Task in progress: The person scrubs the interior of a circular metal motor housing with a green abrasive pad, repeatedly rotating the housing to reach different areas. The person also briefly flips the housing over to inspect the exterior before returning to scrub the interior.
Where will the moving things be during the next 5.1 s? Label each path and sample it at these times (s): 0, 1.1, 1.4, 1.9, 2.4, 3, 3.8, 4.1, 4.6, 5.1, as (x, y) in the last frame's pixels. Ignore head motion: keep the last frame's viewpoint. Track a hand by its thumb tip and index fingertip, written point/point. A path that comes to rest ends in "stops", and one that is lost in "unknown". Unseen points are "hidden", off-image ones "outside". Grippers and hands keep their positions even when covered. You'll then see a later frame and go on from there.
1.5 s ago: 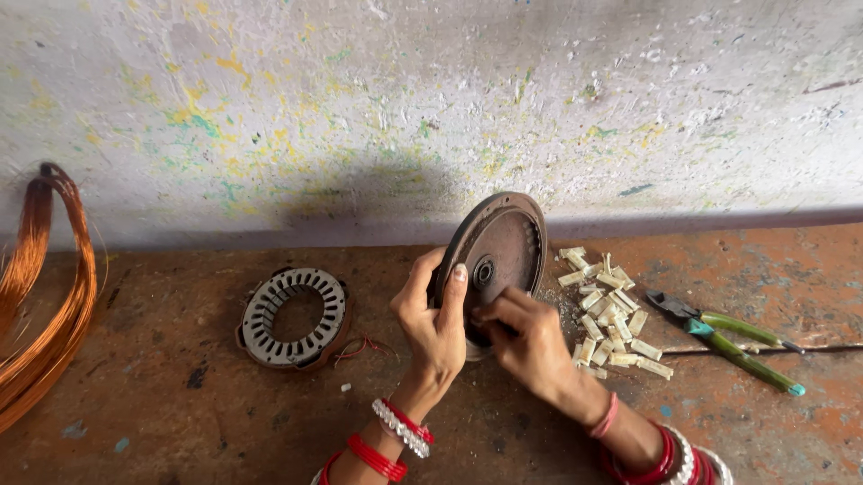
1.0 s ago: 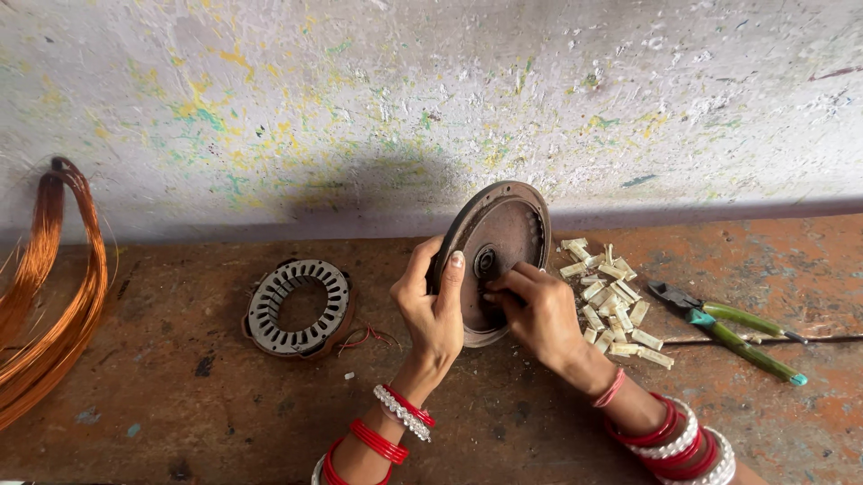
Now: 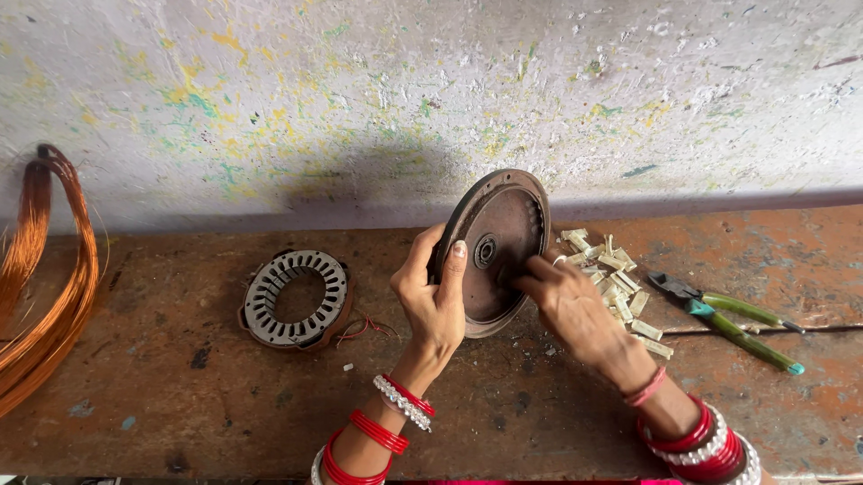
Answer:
round metal motor housing: (492, 252) (476, 250) (479, 248) (472, 247) (475, 246) (480, 244) (472, 246) stops
small green abrasive pad: (514, 280) (529, 274) (526, 284) (527, 284) (526, 280) (515, 296) (512, 299) (511, 300) (493, 313) (475, 327)
left hand: (459, 244)/(455, 226) (443, 242)/(431, 220) (443, 244)/(434, 219) (437, 245)/(425, 216) (442, 246)/(429, 216) (445, 251)/(434, 219) (440, 255)/(424, 219) (440, 255)/(426, 218) (436, 257)/(418, 219) (437, 261)/(421, 221)
right hand: (564, 291)/(517, 278) (549, 288)/(535, 282) (567, 291)/(539, 285) (565, 295)/(529, 282) (561, 291)/(534, 274) (543, 306)/(514, 293) (544, 313)/(516, 299) (532, 313)/(509, 300) (511, 329)/(492, 324) (500, 329)/(488, 325)

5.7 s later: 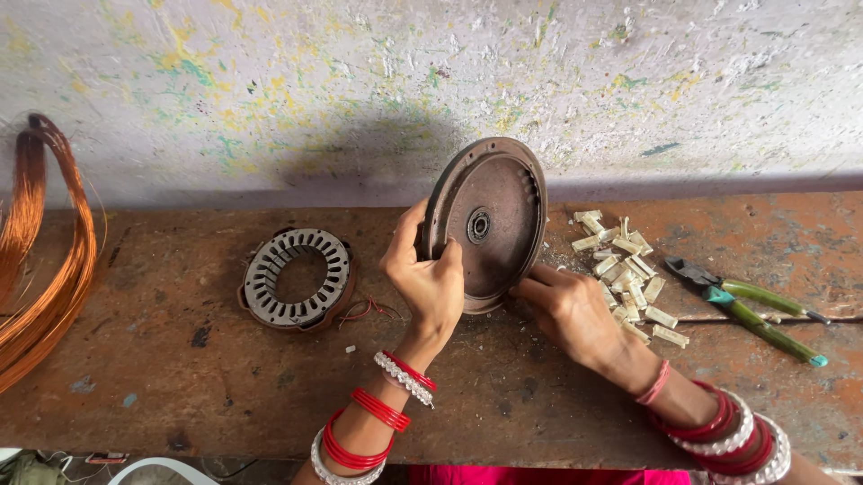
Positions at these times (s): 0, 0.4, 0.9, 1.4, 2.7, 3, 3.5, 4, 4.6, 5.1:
small green abrasive pad: (487, 307) (492, 305) (497, 302) hidden hidden hidden (491, 306) (496, 303) (503, 300) (507, 301)
left hand: (449, 237)/(435, 197) (447, 236)/(435, 194) (449, 239)/(434, 198) (447, 238)/(435, 196) (445, 237)/(432, 197) (444, 240)/(432, 196) (445, 238)/(435, 196) (434, 234)/(425, 196) (433, 236)/(420, 207) (434, 235)/(423, 205)
right hand: (543, 300)/(520, 289) (531, 284)/(521, 283) (526, 297)/(507, 295) (554, 279)/(518, 274) (524, 293)/(521, 296) (536, 291)/(515, 288) (522, 291)/(501, 295) (517, 283)/(515, 286) (519, 301)/(519, 296) (523, 300)/(520, 299)

